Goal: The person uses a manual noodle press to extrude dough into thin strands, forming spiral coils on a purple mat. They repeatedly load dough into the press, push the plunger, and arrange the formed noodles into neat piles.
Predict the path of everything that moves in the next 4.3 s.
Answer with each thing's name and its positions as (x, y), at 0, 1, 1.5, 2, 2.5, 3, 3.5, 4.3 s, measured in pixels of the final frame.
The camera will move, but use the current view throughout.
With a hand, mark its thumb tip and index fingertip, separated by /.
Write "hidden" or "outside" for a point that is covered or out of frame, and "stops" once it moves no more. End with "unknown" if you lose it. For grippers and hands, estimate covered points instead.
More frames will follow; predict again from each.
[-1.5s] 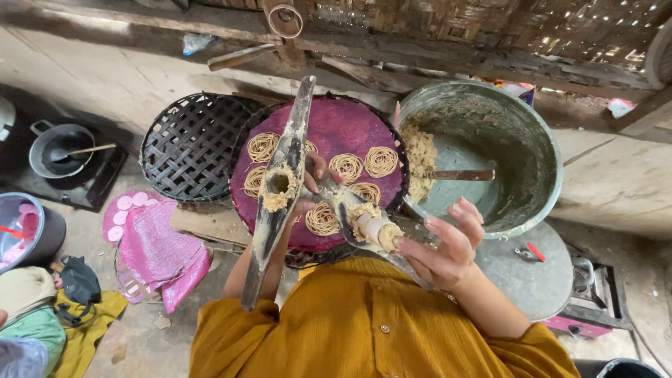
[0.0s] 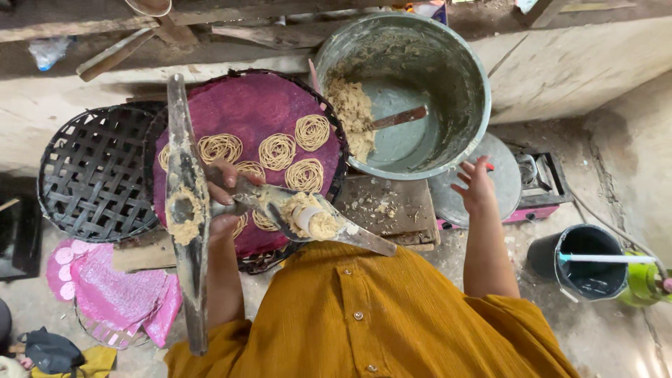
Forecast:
wooden noodle press half with metal barrel: (187, 213) (154, 218) (142, 208) (151, 160) (178, 134) (165, 144) (188, 170) (298, 123)
wooden noodle press plunger: (307, 217) (279, 220) (273, 207) (279, 160) (295, 140) (287, 145) (289, 171) (342, 151)
wooden spatula: (395, 119) (395, 119) (395, 119) (404, 116) (387, 103) (374, 117) (399, 106) (429, 59)
left hand: (240, 214)/(228, 200) (211, 224)/(200, 202) (201, 212)/(192, 190) (202, 174)/(200, 142) (221, 152)/(221, 119) (217, 162)/(206, 128) (231, 177)/(220, 145) (305, 136)/(301, 117)
right hand: (492, 150)/(470, 153) (331, 281)/(307, 227) (352, 135)/(345, 94) (420, 114)/(425, 118) (393, 104)/(394, 103) (375, 121)/(378, 120) (412, 111)/(416, 109) (457, 74)/(440, 76)

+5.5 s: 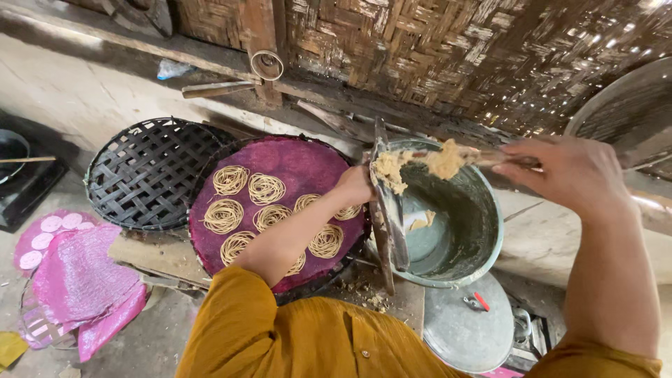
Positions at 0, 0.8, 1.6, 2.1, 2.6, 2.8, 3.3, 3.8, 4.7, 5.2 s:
wooden noodle press half with metal barrel: (390, 189) (396, 182) (407, 192) (390, 177) (389, 172) (389, 177) (385, 168) (397, 167) (274, 159) (293, 217)
wooden noodle press plunger: (383, 231) (406, 224) (404, 224) (406, 219) (411, 212) (408, 214) (402, 209) (399, 205) (353, 226) (379, 220)
wooden spatula: (478, 159) (451, 143) (436, 163) (471, 137) (438, 176) (438, 191) (437, 185) (440, 180) (408, 223) (408, 223)
left hand: (382, 194)/(379, 180) (405, 183)/(394, 136) (407, 187)/(403, 177) (372, 134)/(398, 139) (398, 161)/(393, 142) (395, 168)/(390, 151) (386, 157)/(386, 149) (398, 165)/(392, 142) (298, 155)/(308, 155) (295, 231)/(294, 209)
right hand: (505, 177)/(516, 156) (455, 142)/(453, 131) (444, 163)/(455, 160) (488, 138)/(488, 128) (449, 190)/(455, 182) (452, 202)/(459, 192) (444, 197)/(452, 185) (446, 189)/(455, 180) (393, 219)/(344, 233) (363, 253)/(401, 190)

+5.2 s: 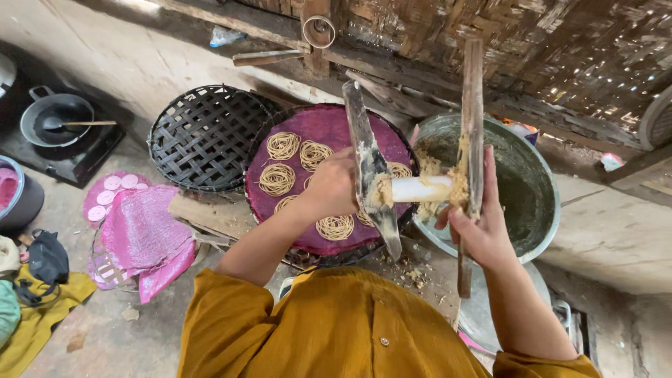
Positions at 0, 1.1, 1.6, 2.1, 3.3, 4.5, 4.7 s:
wooden noodle press half with metal barrel: (373, 178) (230, 247) (278, 267) (287, 271) (386, 196) (357, 184) (359, 200)
wooden noodle press plunger: (467, 184) (161, 227) (210, 228) (224, 231) (431, 170) (389, 184) (391, 199)
left hand: (374, 193)/(375, 171) (214, 218)/(199, 194) (251, 230)/(245, 202) (263, 235)/(257, 207) (353, 124)/(372, 63) (287, 77)/(333, 63) (288, 97)/(338, 86)
right hand: (451, 214)/(491, 155) (412, 154)/(409, 164) (390, 241)/(387, 241) (414, 202)/(417, 192) (486, 236)/(420, 235) (452, 258)/(438, 251) (451, 271)/(433, 264)

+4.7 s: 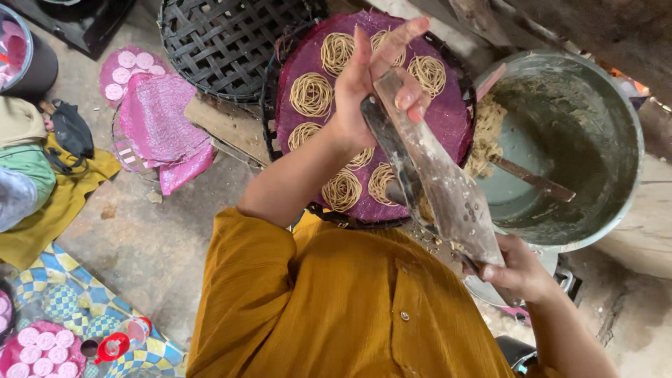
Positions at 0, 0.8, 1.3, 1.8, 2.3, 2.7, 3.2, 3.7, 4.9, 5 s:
wooden noodle press half with metal barrel: (407, 181) (449, 132) (440, 133) (428, 136) (467, 117) (469, 93) (462, 97) (459, 104) (517, 111) (529, 120)
wooden noodle press plunger: (446, 189) (480, 128) (474, 138) (457, 144) (502, 128) (495, 90) (491, 92) (483, 99) (537, 103) (551, 112)
left hand: (350, 35)/(421, 29) outside outside outside outside outside outside outside (483, 96)/(463, 91) (473, 106)/(470, 83)
right hand: (487, 274)/(465, 252) (511, 205)/(487, 205) (500, 217)/(492, 213) (481, 217)/(475, 206) (540, 201)/(512, 187) (525, 137)/(504, 160) (524, 144)/(510, 158) (513, 153)/(504, 162) (534, 169)/(519, 172) (543, 185)/(526, 186)

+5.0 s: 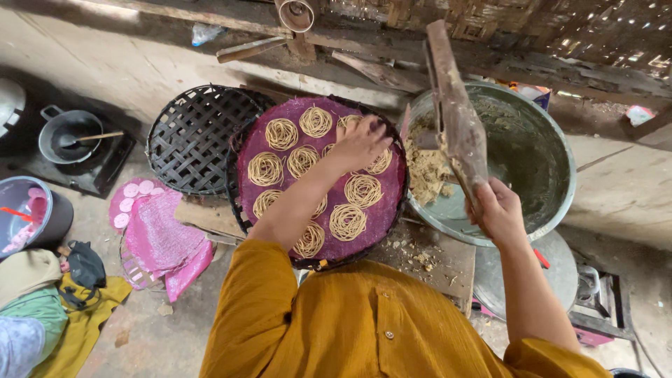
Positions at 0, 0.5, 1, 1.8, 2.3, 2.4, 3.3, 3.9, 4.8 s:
wooden noodle press half with metal barrel: (441, 136) (436, 205) (431, 259) (412, 263) (399, 265) stops
wooden noodle press plunger: (460, 126) (487, 280) (431, 261) (405, 267) (414, 284) stops
woven tray with purple mat and noodle coils: (319, 178) (319, 178) (319, 178) (317, 173) (303, 173) (300, 174) (280, 177) stops
small green plastic cup: hidden hidden hidden hidden (218, 197) (218, 197) (195, 191) (138, 189) (194, 198)
left hand: (393, 140)/(388, 124) (178, 223)/(185, 217) (236, 204)/(231, 198) (240, 155)/(232, 155) (231, 154)/(226, 157) (229, 154)/(226, 158) (208, 199)/(189, 167) (153, 207)/(133, 168) (154, 209)/(112, 156)
right hand: (481, 185)/(470, 190) (523, 331)/(521, 301) (451, 285)/(454, 256) (381, 275)/(388, 255) (341, 280)/(351, 263) (338, 283)/(351, 268) (340, 291)/(356, 276) (213, 231)/(223, 200) (186, 219)/(190, 175)

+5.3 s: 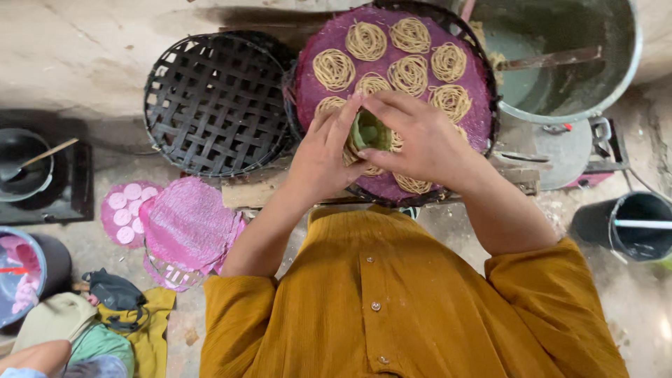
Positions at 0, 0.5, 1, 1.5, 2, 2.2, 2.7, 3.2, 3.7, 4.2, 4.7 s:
woven tray with purple mat and noodle coils: (395, 100) (395, 100) (395, 100) (395, 100) (395, 100) (395, 100) (405, 92) (407, 92) (406, 94) (393, 43) outside
empty black woven bamboo trays: (218, 105) (218, 105) (218, 105) (218, 105) (218, 105) (218, 105) (218, 105) (223, 94) (199, 91) (95, 147) (88, 237)
small green plastic cup: (326, 145) (327, 141) (328, 137) (328, 137) (328, 137) (328, 137) (335, 140) (337, 137) (331, 129) (290, 73) (169, 1)
small green plastic cup: (369, 132) (451, 174) (455, 165) (455, 165) (455, 165) (455, 165) (465, 162) (466, 158) (475, 156) (458, 110) (387, 53)
small orange plastic cup: hidden (373, 119) (439, 113) (503, 58) (493, 69) (493, 69) (497, 71) (497, 69) (505, 65) (505, 8) outside
small olive plastic cup: hidden hidden (421, 118) outside (343, 14) (345, 16) (345, 22) (352, 18) (350, 18) outside hidden
left hand: (368, 163)/(354, 96) (377, 153)/(360, 68) (424, 139)/(452, 69) outside (353, 42)/outside (353, 44)/outside (194, 143)/(167, 177) (189, 124)/(194, 121) (157, 135)/(168, 118) (86, 222)/(83, 195) (89, 305)/(84, 274)
right hand: (367, 156)/(367, 99) (442, 189)/(443, 144) (439, 128)/(447, 83) (471, 86)/(490, 44) (496, 105)/(523, 64) (513, 113)/(539, 78) (525, 139)/(490, 137) (511, 127)/(483, 123) (513, 125)/(491, 114) (504, 79)/(482, 69) (433, 17)/(408, 8)

